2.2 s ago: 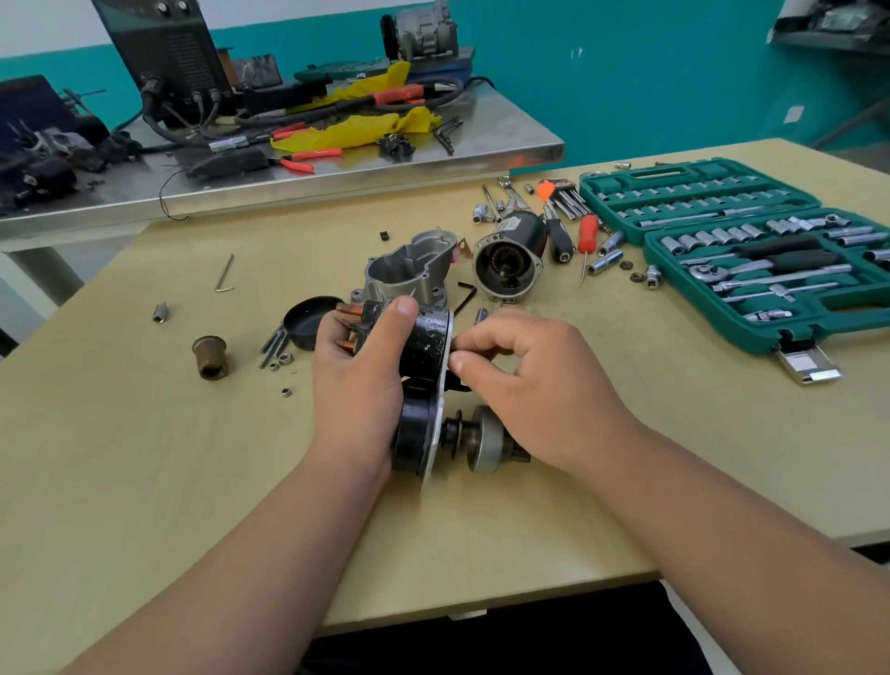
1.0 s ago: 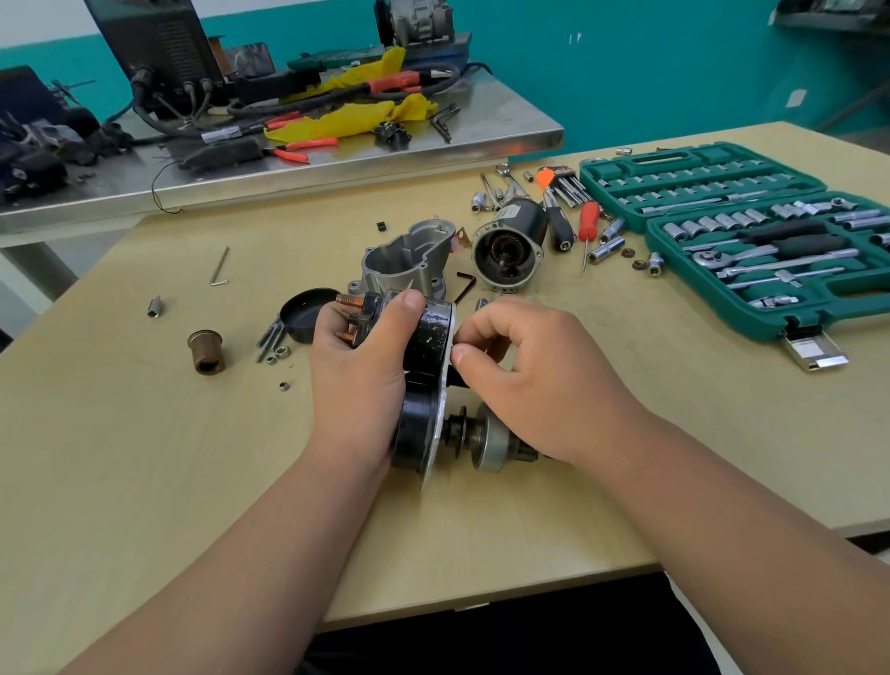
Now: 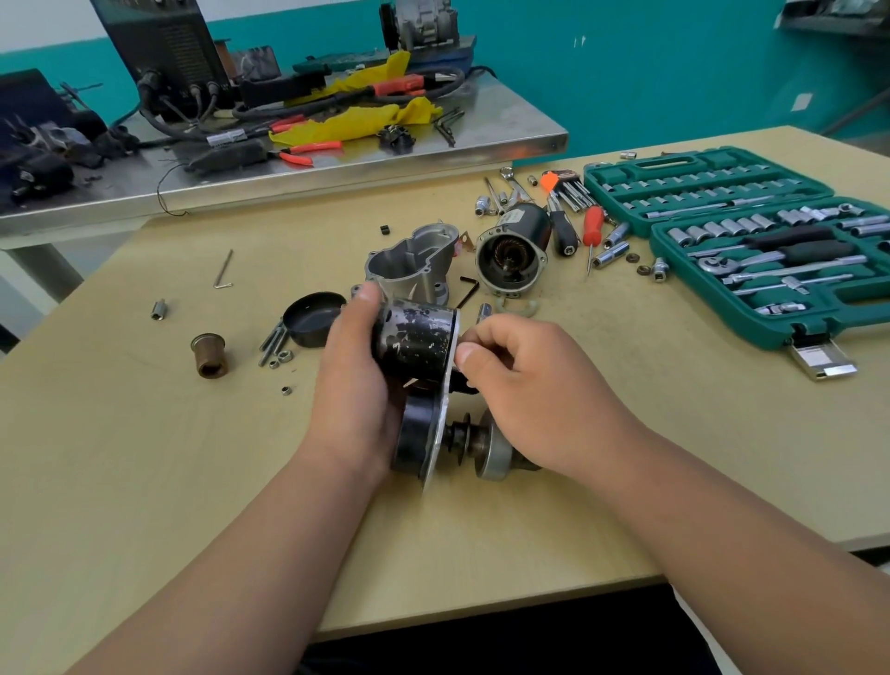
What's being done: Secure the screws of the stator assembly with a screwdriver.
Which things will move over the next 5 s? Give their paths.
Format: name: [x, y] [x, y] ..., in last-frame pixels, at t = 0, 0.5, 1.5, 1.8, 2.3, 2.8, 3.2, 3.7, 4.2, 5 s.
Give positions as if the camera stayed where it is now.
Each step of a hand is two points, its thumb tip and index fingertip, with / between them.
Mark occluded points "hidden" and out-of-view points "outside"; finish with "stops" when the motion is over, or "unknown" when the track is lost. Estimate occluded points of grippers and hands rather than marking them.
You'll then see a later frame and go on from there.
black cylindrical solenoid: [413, 341] [399, 336] [368, 330] [371, 330] [370, 328] [375, 331] [377, 331] [379, 333] [348, 317] [336, 313]
mounting plate with pinion gear assembly: [452, 437] [442, 429] [415, 418] [417, 418] [415, 416] [419, 421] [421, 421] [420, 423] [399, 398] [389, 389]
black cylindrical motor housing: [515, 249] [515, 249] [515, 249] [515, 249] [515, 249] [515, 249] [515, 249] [515, 249] [515, 249] [564, 245]
left hand: [379, 280]/[418, 297] [380, 292]/[407, 280] [368, 300]/[367, 280] [365, 302]/[368, 285] [365, 298]/[368, 279] [381, 304]/[376, 283] [374, 302]/[376, 285] [388, 300]/[383, 282] [345, 296]/[344, 272] [330, 285]/[330, 266]
right hand: [454, 344]/[450, 369] [436, 336]/[438, 360] [404, 338]/[404, 346] [408, 346]/[403, 340] [409, 327]/[408, 347] [417, 329]/[433, 369] [416, 344]/[428, 359] [420, 337]/[436, 372] [381, 320]/[406, 354] [542, 227]/[572, 214]

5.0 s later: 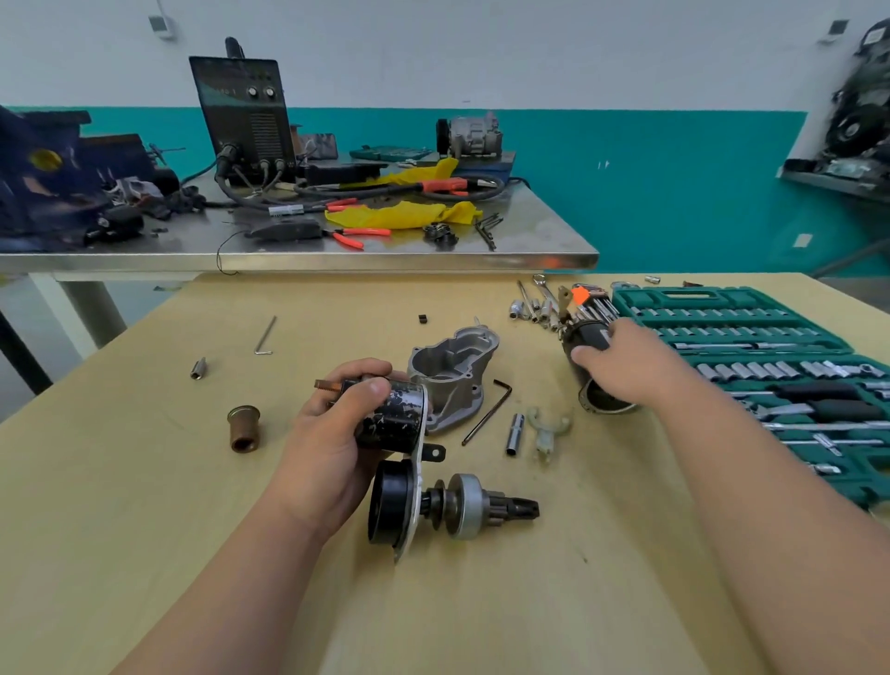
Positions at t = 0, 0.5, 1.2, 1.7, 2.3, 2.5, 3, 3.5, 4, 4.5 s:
black cylindrical solenoid: [388, 416] [391, 419] [394, 423] [307, 394] [273, 386] [273, 387] [304, 393] [325, 413] [327, 412] [342, 416]
mounting plate with pinion gear assembly: [428, 502] [427, 507] [428, 513] [354, 482] [297, 465] [298, 462] [356, 474] [394, 487] [379, 495] [366, 506]
black cylindrical motor housing: [598, 365] [535, 355] stops
gray cast aluminum housing: [451, 373] [423, 367] stops
silver hex key: [266, 335] [266, 335] [266, 335] [266, 335] [265, 348] [267, 342] [413, 396] [434, 403] [426, 415] [421, 418]
left hand: [386, 388]/[390, 371] [383, 395]/[397, 379] [398, 402]/[403, 379] [309, 368]/[318, 352] [273, 362]/[278, 346] [269, 357]/[285, 343] [290, 361]/[316, 355] [309, 372]/[339, 370] [310, 373]/[340, 373] [326, 373]/[347, 384]
right hand: [578, 346]/[606, 335] [454, 356]/[438, 352] [573, 327]/[576, 304] [336, 318]/[339, 334] [276, 342]/[278, 347] [288, 337]/[297, 343] [371, 414]/[384, 436] [384, 425]/[380, 427] [375, 432]/[375, 443] [370, 435]/[374, 445]

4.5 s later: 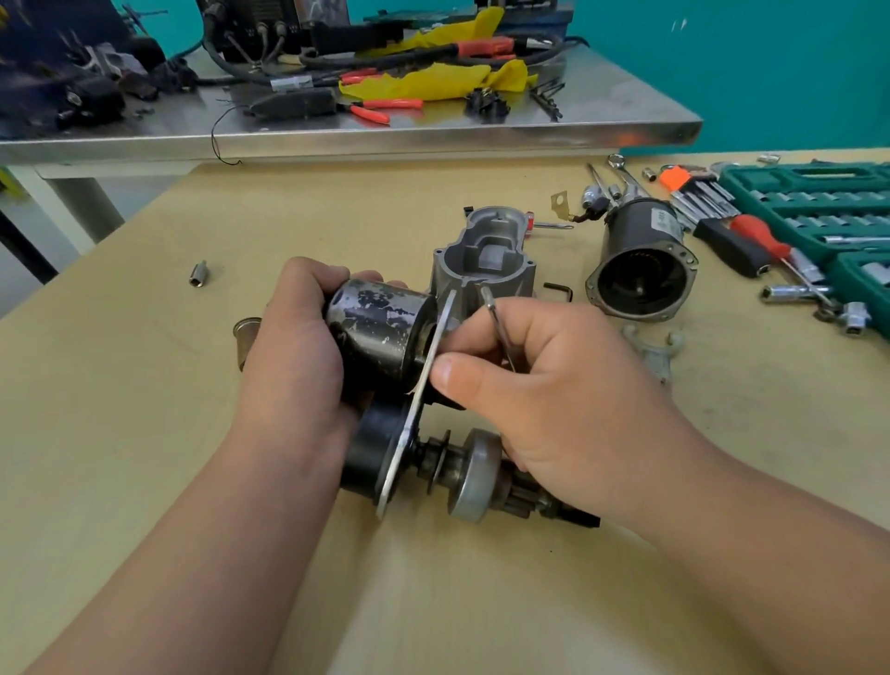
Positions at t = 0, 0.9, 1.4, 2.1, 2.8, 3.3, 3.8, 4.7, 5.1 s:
black cylindrical solenoid: [378, 331] [380, 340] [373, 357] [376, 360] [367, 358] [366, 358] [370, 352] [373, 365] [379, 364]
mounting plate with pinion gear assembly: [420, 457] [417, 476] [418, 483] [421, 491] [421, 485] [421, 485] [416, 483] [418, 496] [420, 504]
silver hex key: [502, 334] [490, 358] [488, 365] [498, 371] [526, 366] [518, 376] [517, 375] [514, 375] [522, 380]
left hand: [353, 270]/[383, 285] [341, 277]/[371, 284] [333, 288]/[344, 305] [382, 292]/[349, 296] [335, 329]/[389, 319] [340, 330]/[359, 316] [332, 324]/[373, 316] [363, 340]/[360, 295] [377, 330]/[382, 295]
right hand: [424, 360]/[431, 374] [426, 374]/[420, 389] [427, 370]/[421, 393] [420, 375]/[426, 402] [431, 385]/[441, 340] [432, 384]/[439, 399] [434, 379]/[436, 399] [427, 387]/[435, 403] [432, 395]/[437, 333]

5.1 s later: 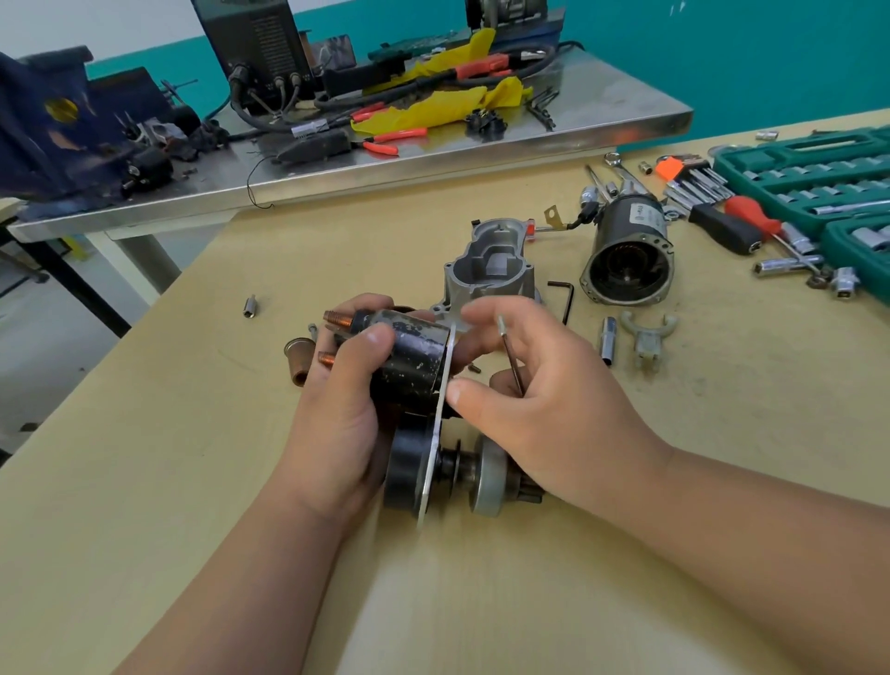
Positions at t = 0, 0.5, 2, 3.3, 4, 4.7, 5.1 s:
black cylindrical solenoid: [403, 362] [400, 378] [448, 384] [397, 378] [393, 378] [400, 381] [405, 384]
mounting plate with pinion gear assembly: [445, 468] [478, 481] [513, 492] [460, 477] [456, 477] [462, 479] [470, 484]
silver hex key: [513, 362] [516, 373] [598, 300] [524, 338] [526, 361] [554, 365] [521, 360]
left hand: [399, 335]/[401, 308] [333, 341]/[401, 314] [430, 356]/[449, 343] [375, 343]/[403, 335] [380, 344]/[392, 335] [378, 351]/[398, 337] [387, 358]/[410, 342]
right hand: [447, 382]/[446, 332] [457, 403]/[438, 320] [572, 276]/[541, 310] [561, 316]/[562, 312] [551, 336]/[555, 332] [500, 324]/[495, 338] [444, 376]/[451, 394]

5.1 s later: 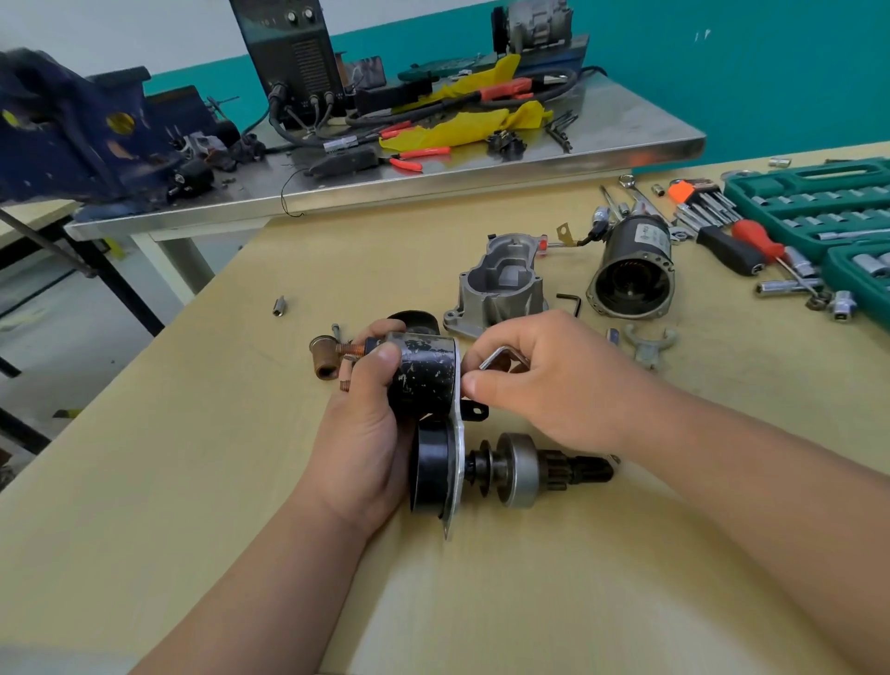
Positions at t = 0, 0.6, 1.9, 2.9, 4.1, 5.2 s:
silver hex key: [523, 360] [520, 360] [547, 373] [537, 405] [536, 396] [511, 396]
left hand: [404, 352]/[425, 338] [406, 344]/[428, 330] [399, 348]/[423, 332] [392, 342]/[421, 334] stops
right hand: [454, 371]/[459, 387] [463, 374]/[467, 401] [587, 354]/[565, 365] [556, 396]/[583, 442] [542, 383]/[538, 390] [516, 394]/[514, 409]

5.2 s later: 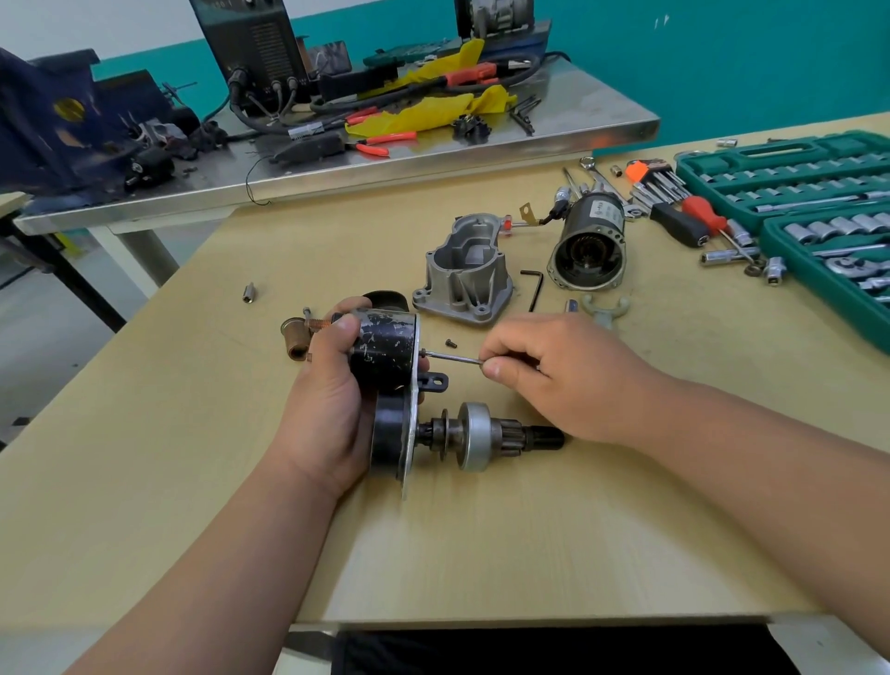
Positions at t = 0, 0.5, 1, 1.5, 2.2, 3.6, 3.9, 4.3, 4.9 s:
silver hex key: [476, 362] [490, 348] [465, 360] [466, 360] [463, 357] [454, 360] [459, 362] [448, 360] [447, 362]
left hand: [360, 311]/[393, 309] [359, 313]/[404, 323] [367, 318]/[388, 309] [369, 318]/[386, 308] [373, 319]/[394, 307] [377, 318]/[403, 314] [379, 319]/[408, 320] [374, 318]/[399, 311] [377, 320]/[397, 309]
right hand: [480, 360]/[479, 374] [469, 353]/[480, 347] [467, 352]/[463, 365] [461, 362]/[482, 371] [454, 359]/[472, 357] [453, 350]/[460, 371] [452, 361]/[474, 365] [449, 352]/[457, 363] [448, 353]/[455, 367]

